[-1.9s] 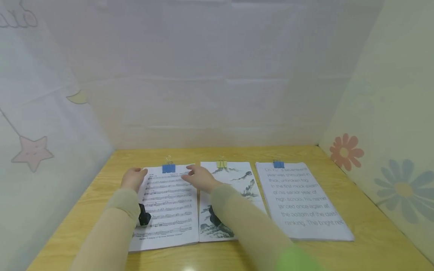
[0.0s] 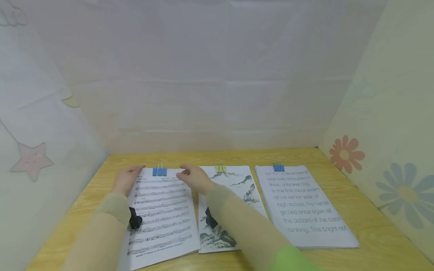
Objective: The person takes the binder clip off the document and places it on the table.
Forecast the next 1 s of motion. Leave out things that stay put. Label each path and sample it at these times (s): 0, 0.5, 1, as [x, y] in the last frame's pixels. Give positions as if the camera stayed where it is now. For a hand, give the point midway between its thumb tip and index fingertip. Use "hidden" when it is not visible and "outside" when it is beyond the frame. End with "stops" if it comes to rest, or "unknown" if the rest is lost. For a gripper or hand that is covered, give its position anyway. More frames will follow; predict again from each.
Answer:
sheet music stack: [161, 213] [150, 214] [146, 224]
large blue binder clip: [159, 172] [146, 168] [144, 171]
left hand: [144, 166] [127, 164] [123, 168]
right hand: [181, 171] [187, 167] [192, 166]

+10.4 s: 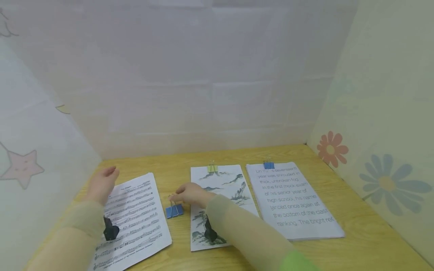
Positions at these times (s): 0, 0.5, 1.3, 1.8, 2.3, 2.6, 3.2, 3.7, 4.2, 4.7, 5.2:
left hand: [118, 167] [136, 167] [172, 164] [194, 161] [196, 162] [197, 165] [200, 163] [205, 165] [206, 167] [207, 164] [206, 162]
right hand: [176, 197] [189, 192] [220, 177] [232, 170] [236, 168] [237, 168] [236, 170] [235, 169] [236, 169] [236, 169] [237, 165]

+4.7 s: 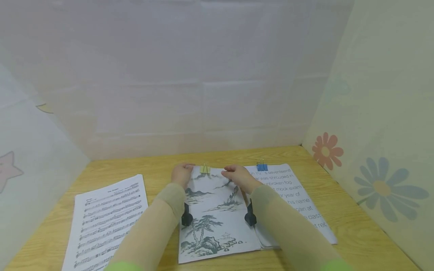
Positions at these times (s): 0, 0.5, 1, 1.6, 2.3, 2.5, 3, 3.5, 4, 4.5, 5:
landscape drawing paper stack: [215, 210] [214, 208] [212, 211] [213, 222] [213, 233] [212, 235] [213, 237] stops
yellow binder clip: [205, 169] [206, 165] [206, 165] [206, 170] [208, 180] [208, 181] [209, 183] [209, 184] [209, 186] [209, 186] [209, 181]
left hand: [197, 166] [197, 163] [196, 164] [195, 168] [195, 177] [195, 178] [194, 180] stops
right hand: [227, 171] [227, 167] [224, 164] [217, 158] [210, 164] [207, 170] [207, 173] [207, 174] [208, 176] [208, 176] [208, 172]

